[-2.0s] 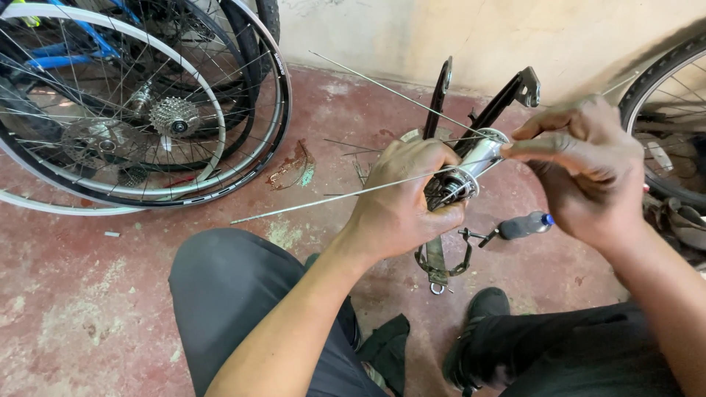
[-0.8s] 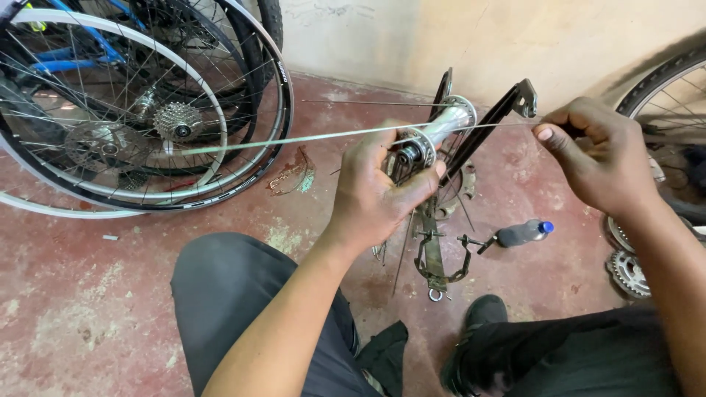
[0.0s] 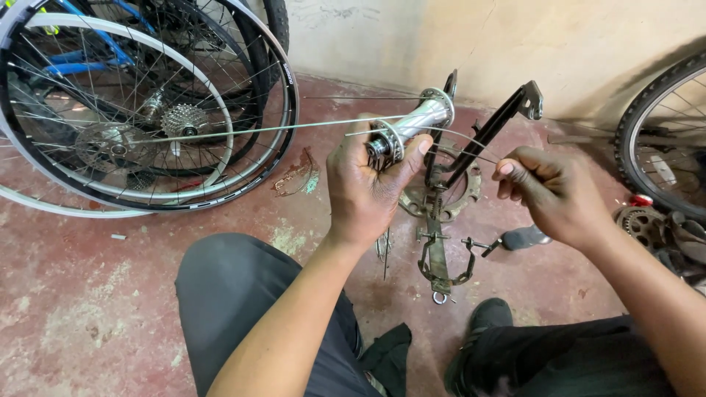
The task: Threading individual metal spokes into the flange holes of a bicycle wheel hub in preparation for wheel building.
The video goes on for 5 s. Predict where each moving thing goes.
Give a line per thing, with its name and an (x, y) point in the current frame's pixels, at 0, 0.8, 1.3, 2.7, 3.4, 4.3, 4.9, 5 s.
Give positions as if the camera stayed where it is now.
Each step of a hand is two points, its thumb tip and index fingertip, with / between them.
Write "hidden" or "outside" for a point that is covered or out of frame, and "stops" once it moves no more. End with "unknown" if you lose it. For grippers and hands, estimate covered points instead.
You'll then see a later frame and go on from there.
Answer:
silver wheel hub with spokes: (410, 126) (454, 154) (467, 159) (534, 146) (524, 157) (557, 125) (472, 176) (456, 185)
thin metal spoke: (435, 129) (455, 161) (432, 172) (498, 133) (470, 148) (439, 134) hidden hidden
left hand: (424, 143)/(398, 144) (470, 194)/(436, 167) (479, 204)/(451, 169) (467, 170)/(465, 156) (415, 143)/(417, 145) (372, 153)/(377, 155) (468, 206)/(452, 166) (470, 214)/(456, 179)
right hand: (500, 170)/(495, 185) (534, 143)/(521, 135) (517, 175)/(529, 106) (518, 165)/(537, 134) (505, 172)/(527, 138) (534, 135)/(587, 108) (480, 187)/(494, 180) (473, 202)/(482, 192)

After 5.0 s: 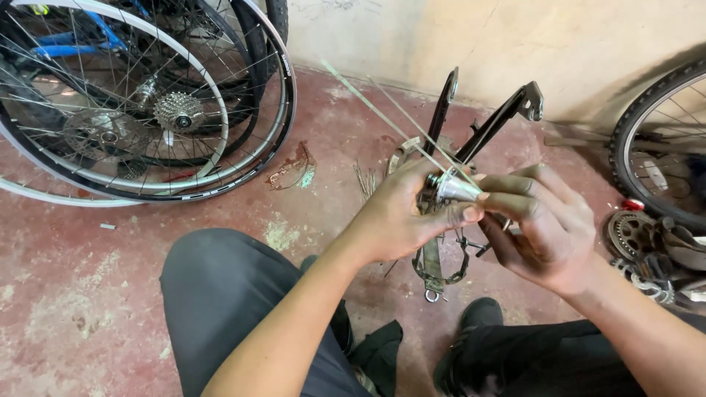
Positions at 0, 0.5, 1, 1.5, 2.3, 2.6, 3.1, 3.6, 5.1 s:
silver wheel hub with spokes: (461, 189) (470, 187) (417, 159) (421, 144) (457, 141) (462, 136) (461, 139) (463, 147) (443, 125)
left hand: (475, 218)/(461, 183) (477, 206)/(446, 160) (437, 177)/(415, 141) (445, 166)/(405, 129) (460, 176)/(449, 145) (466, 178)/(450, 145) (468, 179)/(448, 147) (474, 186)/(451, 152) (456, 170)/(422, 139)
right hand: (477, 206)/(487, 196) (471, 225)/(478, 175) (434, 175)/(438, 149) (435, 193)/(418, 180) (461, 162)/(467, 155) (462, 155)/(482, 143) (462, 166)/(471, 148) (471, 162)/(464, 176) (464, 225)/(471, 237)

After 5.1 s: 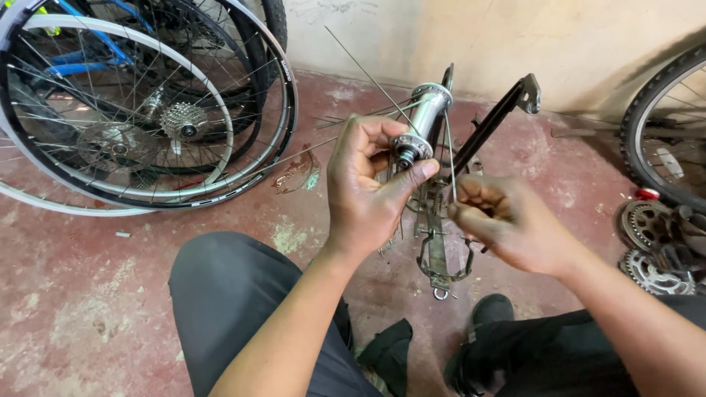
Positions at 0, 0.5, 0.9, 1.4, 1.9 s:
silver wheel hub with spokes: (422, 119) (404, 112) (407, 113) (398, 112) (392, 111)
left hand: (439, 163)/(403, 134) (409, 160)/(378, 124) (415, 163)/(384, 122) (411, 155)/(380, 118) (404, 152)/(371, 118)
right hand: (455, 217)/(462, 229) (459, 205)/(459, 189) (458, 209)/(456, 193) (455, 210)/(451, 198) (481, 166)/(485, 162)

